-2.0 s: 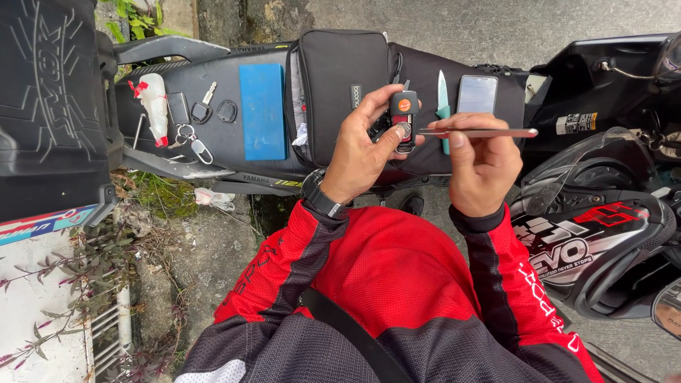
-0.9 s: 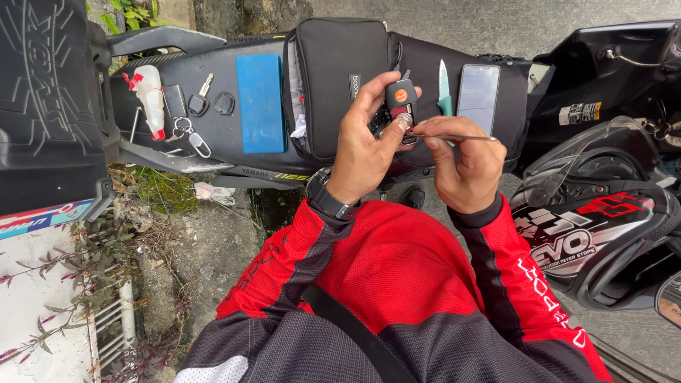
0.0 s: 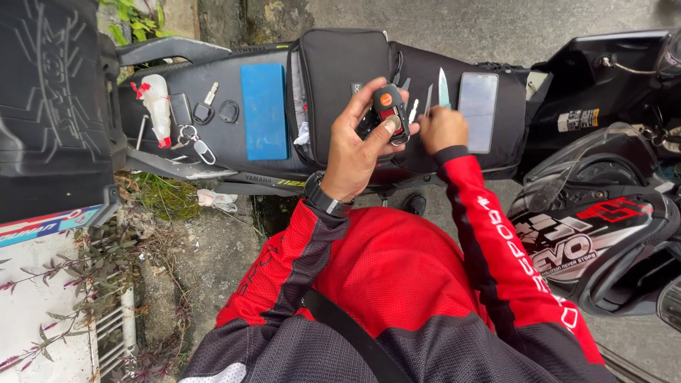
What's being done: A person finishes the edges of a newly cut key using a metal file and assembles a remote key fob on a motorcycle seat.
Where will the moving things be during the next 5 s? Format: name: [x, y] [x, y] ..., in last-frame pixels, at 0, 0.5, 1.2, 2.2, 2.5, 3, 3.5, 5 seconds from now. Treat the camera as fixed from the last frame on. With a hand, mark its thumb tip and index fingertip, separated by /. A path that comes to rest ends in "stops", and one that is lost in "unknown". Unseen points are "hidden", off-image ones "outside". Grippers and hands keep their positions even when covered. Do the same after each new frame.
black remote key fob: [392, 113] [384, 106] [398, 104] [400, 102] [402, 101] [415, 101] [419, 107] [503, 289]
black fob battery cover: [366, 123] [361, 117] hidden [429, 115] [425, 106] [429, 106] [432, 115] [510, 298]
slim metal tweezers: [429, 102] [420, 111] [423, 124] stops
left hand: [392, 122]/[383, 79] [387, 114]/[374, 73] [402, 112]/[382, 82] [408, 111]/[384, 79] [404, 111]/[386, 80] [402, 107]/[395, 82] [408, 111]/[410, 82] [496, 299]/[511, 259]
right hand: [421, 118]/[430, 119] [425, 112]/[427, 112] [383, 136]/[377, 141] [421, 115]/[438, 120] [412, 120]/[431, 118] [416, 117]/[433, 105] [414, 129]/[431, 106] [489, 299]/[522, 290]

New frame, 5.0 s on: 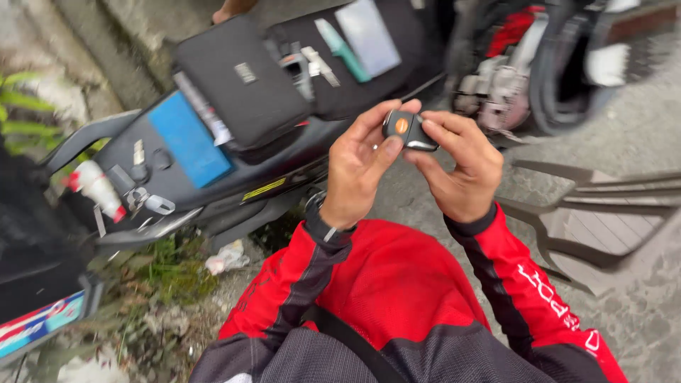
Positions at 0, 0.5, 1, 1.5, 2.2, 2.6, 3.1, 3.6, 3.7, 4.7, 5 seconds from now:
black remote key fob: [409, 130] outside outside outside outside outside outside outside outside outside outside
black fob battery cover: [421, 134] outside outside outside outside outside outside outside outside outside outside
left hand: [402, 139]/[399, 100] outside outside outside outside outside outside outside outside outside outside
right hand: [408, 148]/[425, 120] outside outside outside outside outside outside outside outside outside outside

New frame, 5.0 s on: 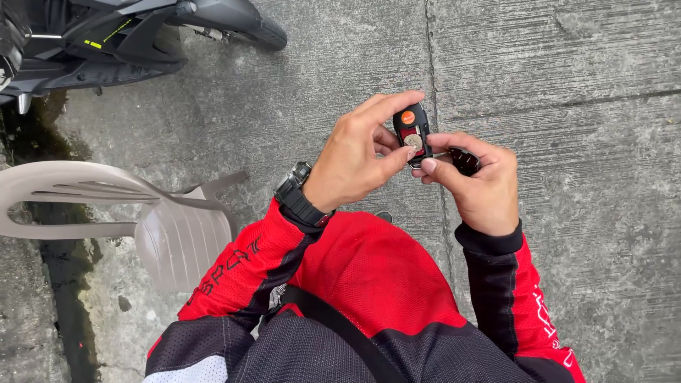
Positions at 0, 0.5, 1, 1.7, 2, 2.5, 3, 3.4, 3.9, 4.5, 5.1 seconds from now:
black remote key fob: [412, 133] [411, 131] [384, 139] [382, 137] [380, 134] [384, 136] [385, 132] [386, 138] [392, 135] [382, 133] [381, 133]
black fob battery cover: [464, 161] [468, 164] [449, 165] [434, 143] [403, 138] [396, 139] [396, 135] [400, 139] [406, 128] [402, 131] [399, 131]
left hand: [408, 152]/[421, 93] [415, 147]/[418, 89] [395, 148]/[387, 103] [388, 140]/[380, 109] [384, 136]/[379, 107] [381, 145]/[386, 111] [380, 140]/[388, 108] [381, 146]/[391, 117] [385, 141]/[394, 112] [395, 138]/[391, 111] [390, 138]/[388, 115]
right hand: [425, 163]/[432, 142] [427, 160]/[431, 141] [412, 157]/[411, 145] [423, 158]/[437, 136] [390, 153]/[403, 136] [388, 151]/[394, 130] [396, 145]/[392, 128] [403, 140]/[399, 128] [412, 125]/[408, 112] [401, 129]/[399, 116] [398, 128]/[394, 116]

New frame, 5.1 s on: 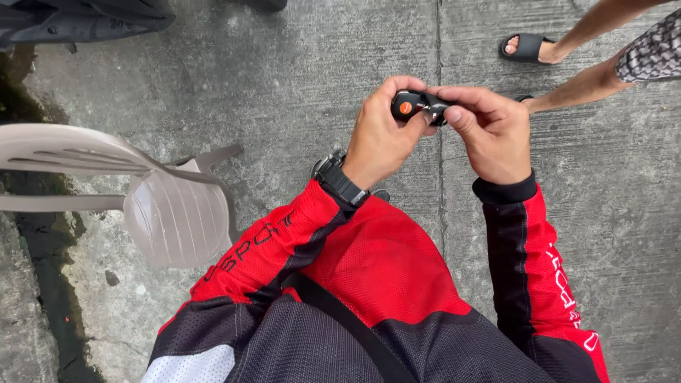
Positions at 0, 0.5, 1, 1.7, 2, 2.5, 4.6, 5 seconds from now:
black remote key fob: [417, 109] [414, 99] [395, 98] [244, 47] outside outside hidden outside
black fob battery cover: [439, 107] [455, 99] [431, 92] [258, 7] outside outside hidden hidden
left hand: [426, 115]/[424, 89] [425, 104]/[416, 81] [406, 104]/[401, 81] [243, 50]/[249, 36] outside outside outside outside
right hand: [440, 104]/[435, 90] [470, 101]/[455, 85] [450, 87]/[436, 75] [270, 21]/[262, 17] outside outside outside outside

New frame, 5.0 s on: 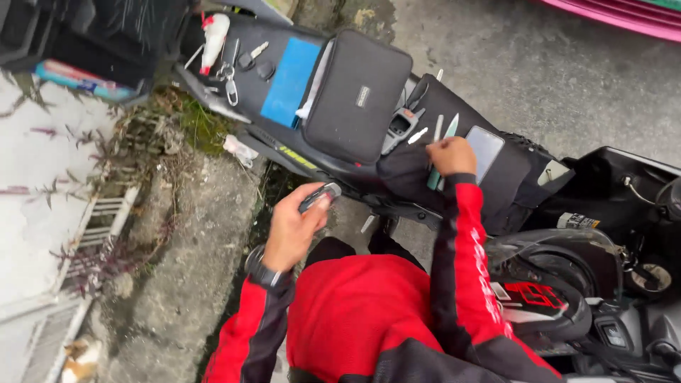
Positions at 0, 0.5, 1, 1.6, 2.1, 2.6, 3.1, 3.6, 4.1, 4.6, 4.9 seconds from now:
black remote key fob: [318, 196] [398, 110] [410, 96] [409, 110] [408, 111] [409, 112] [397, 112] [391, 115] [401, 119] [398, 120] [401, 125]
black fob battery cover: hidden hidden hidden hidden hidden hidden hidden hidden [451, 152] [446, 137] [415, 125]
slim metal tweezers: [437, 132] [457, 145] [446, 134] [444, 156] [442, 154] [438, 159] [438, 157] [424, 152] [421, 162] stops
left hand: [327, 204]/[333, 192] [403, 111]/[414, 102] [418, 98]/[429, 87] [417, 116]/[430, 102] [417, 116]/[429, 102] [416, 115]/[428, 106] [399, 115]/[408, 103] [400, 117]/[404, 103] [400, 123]/[408, 110] [398, 114]/[406, 110] [396, 99]/[415, 114]
right hand: [430, 150]/[437, 155] [439, 125]/[448, 130] [431, 109]/[434, 114] [427, 129]/[430, 133] [426, 127]/[431, 132] [426, 130]/[429, 135] [429, 157]/[427, 173] [414, 152]/[434, 165] [442, 161]/[454, 141] [440, 150]/[458, 118] [412, 131]/[415, 112]

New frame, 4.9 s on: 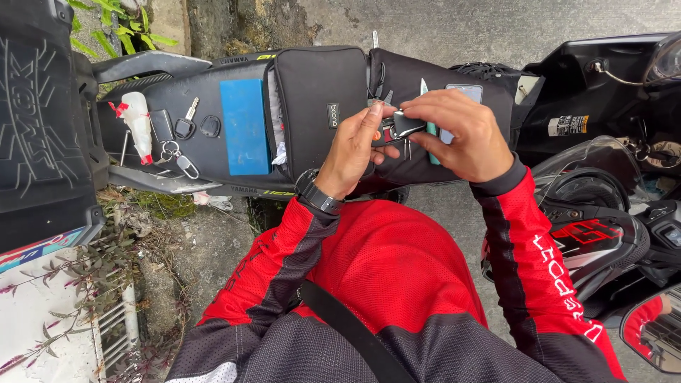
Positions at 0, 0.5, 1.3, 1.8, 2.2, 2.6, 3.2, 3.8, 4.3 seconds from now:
black remote key fob: [392, 129] [392, 133] [404, 126] [415, 119] [412, 131] [410, 133] [451, 200] outside outside
left hand: [375, 105]/[396, 107] [381, 110]/[404, 113] [404, 120]/[406, 91] [410, 129]/[410, 88] [411, 132]/[411, 106] [406, 131]/[413, 107] [446, 189]/[474, 176] outside outside
right hand: [407, 131]/[404, 113] [401, 140]/[399, 128] [413, 130]/[411, 113] [425, 144]/[434, 129] [416, 146]/[431, 121] [411, 149]/[426, 124] [450, 208]/[444, 184] outside outside

